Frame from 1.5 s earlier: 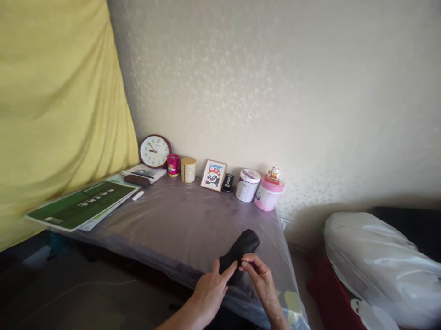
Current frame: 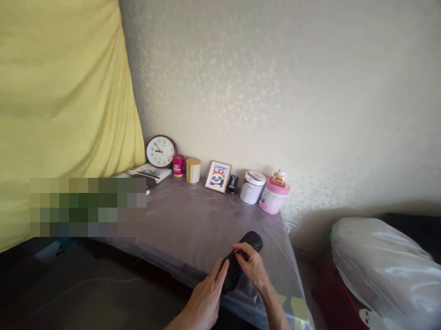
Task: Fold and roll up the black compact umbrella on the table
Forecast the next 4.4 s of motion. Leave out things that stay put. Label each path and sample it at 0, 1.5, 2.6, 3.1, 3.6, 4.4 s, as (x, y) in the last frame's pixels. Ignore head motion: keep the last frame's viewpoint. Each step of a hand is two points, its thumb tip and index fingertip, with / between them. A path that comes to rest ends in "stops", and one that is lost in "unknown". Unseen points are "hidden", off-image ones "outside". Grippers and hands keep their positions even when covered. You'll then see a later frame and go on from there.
black compact umbrella: (238, 260) (232, 254) (247, 251) (255, 246) (251, 246) (263, 268)
left hand: (211, 299)/(227, 261) (195, 281)/(215, 247) (234, 278)/(230, 262) (236, 277)/(227, 274) (242, 277)/(242, 262) (233, 286)/(238, 253)
right hand: (240, 256)/(232, 248) (275, 269)/(270, 265) (282, 275)/(274, 269) unknown

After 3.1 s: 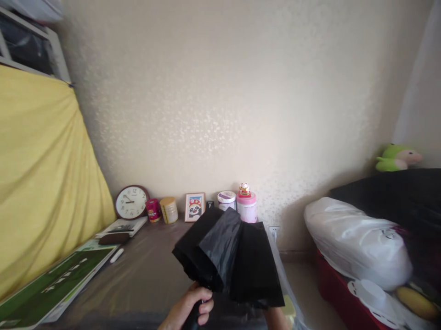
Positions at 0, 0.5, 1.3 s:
black compact umbrella: (224, 257) (229, 260) (243, 276)
left hand: (210, 292)/(205, 295) (225, 295)/(224, 280) (222, 311)/(221, 274)

